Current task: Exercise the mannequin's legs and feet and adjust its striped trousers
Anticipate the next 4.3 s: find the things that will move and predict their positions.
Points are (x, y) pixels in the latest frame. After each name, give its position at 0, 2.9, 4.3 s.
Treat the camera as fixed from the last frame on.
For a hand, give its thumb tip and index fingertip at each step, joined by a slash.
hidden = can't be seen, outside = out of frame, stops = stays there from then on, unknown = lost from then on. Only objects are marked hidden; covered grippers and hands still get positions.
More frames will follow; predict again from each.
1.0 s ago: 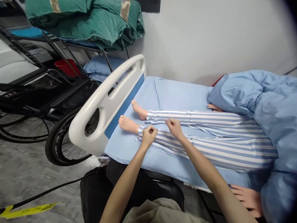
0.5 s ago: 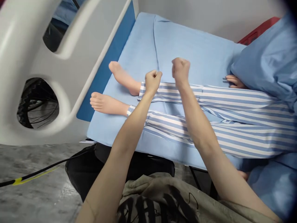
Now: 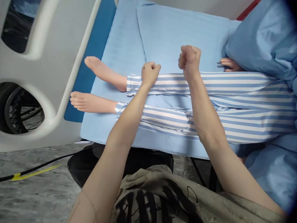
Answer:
left hand: (158, 63)/(152, 69) (141, 84)/(135, 92) (162, 70)/(156, 74)

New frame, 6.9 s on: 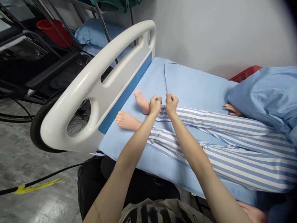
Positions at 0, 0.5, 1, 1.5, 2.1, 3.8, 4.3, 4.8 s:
left hand: (161, 98)/(158, 102) (165, 99)/(163, 104) (174, 101)/(173, 106) (183, 105)/(182, 109) (191, 106)/(190, 109) (214, 112)/(210, 114) (212, 112)/(209, 115) (165, 120)/(160, 125)
right hand: (167, 92)/(171, 102) (177, 91)/(178, 101) (191, 92)/(192, 102) (205, 99)/(205, 108) (221, 102)/(224, 110) unknown

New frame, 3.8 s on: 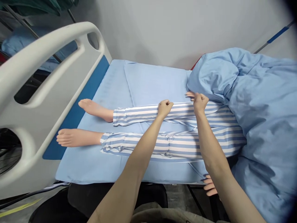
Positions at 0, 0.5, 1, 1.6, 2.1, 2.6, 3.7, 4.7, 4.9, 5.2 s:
left hand: (172, 104)/(169, 108) (167, 106)/(164, 110) (122, 126)/(118, 133) (108, 131)/(104, 139) (123, 133)/(119, 142) (137, 138)/(133, 147) (168, 143)/(161, 150) (181, 144)/(175, 148) (182, 145)/(175, 150) (181, 141)/(175, 147)

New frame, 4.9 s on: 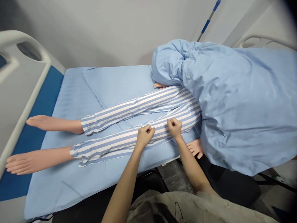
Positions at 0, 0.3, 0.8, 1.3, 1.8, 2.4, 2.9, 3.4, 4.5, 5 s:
left hand: (154, 129)/(150, 135) (152, 125)/(149, 132) (158, 129)/(154, 135) (165, 129)/(161, 133) (112, 166)/(113, 175) (85, 140)/(82, 149) (104, 135)/(99, 146) (117, 137)/(113, 148) (138, 131)/(133, 140) (156, 127)/(151, 135)
right hand: (168, 120)/(173, 128) (171, 118)/(175, 126) (178, 115)/(182, 123) (178, 116)/(181, 123) (137, 123)/(144, 128) (102, 133)/(113, 136) (122, 131)/(132, 136) (135, 130)/(145, 135) (163, 119)/(170, 126) (172, 118)/(178, 126)

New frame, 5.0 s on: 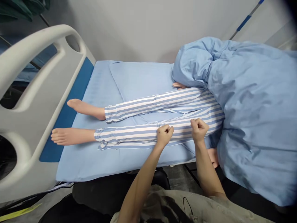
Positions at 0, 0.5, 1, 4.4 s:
left hand: (173, 125)/(167, 132) (183, 125)/(178, 131) (175, 131)/(169, 137) (160, 124)/(156, 129)
right hand: (192, 119)/(197, 129) (202, 121)/(203, 128) (201, 122)/(202, 128) (173, 116)/(179, 123)

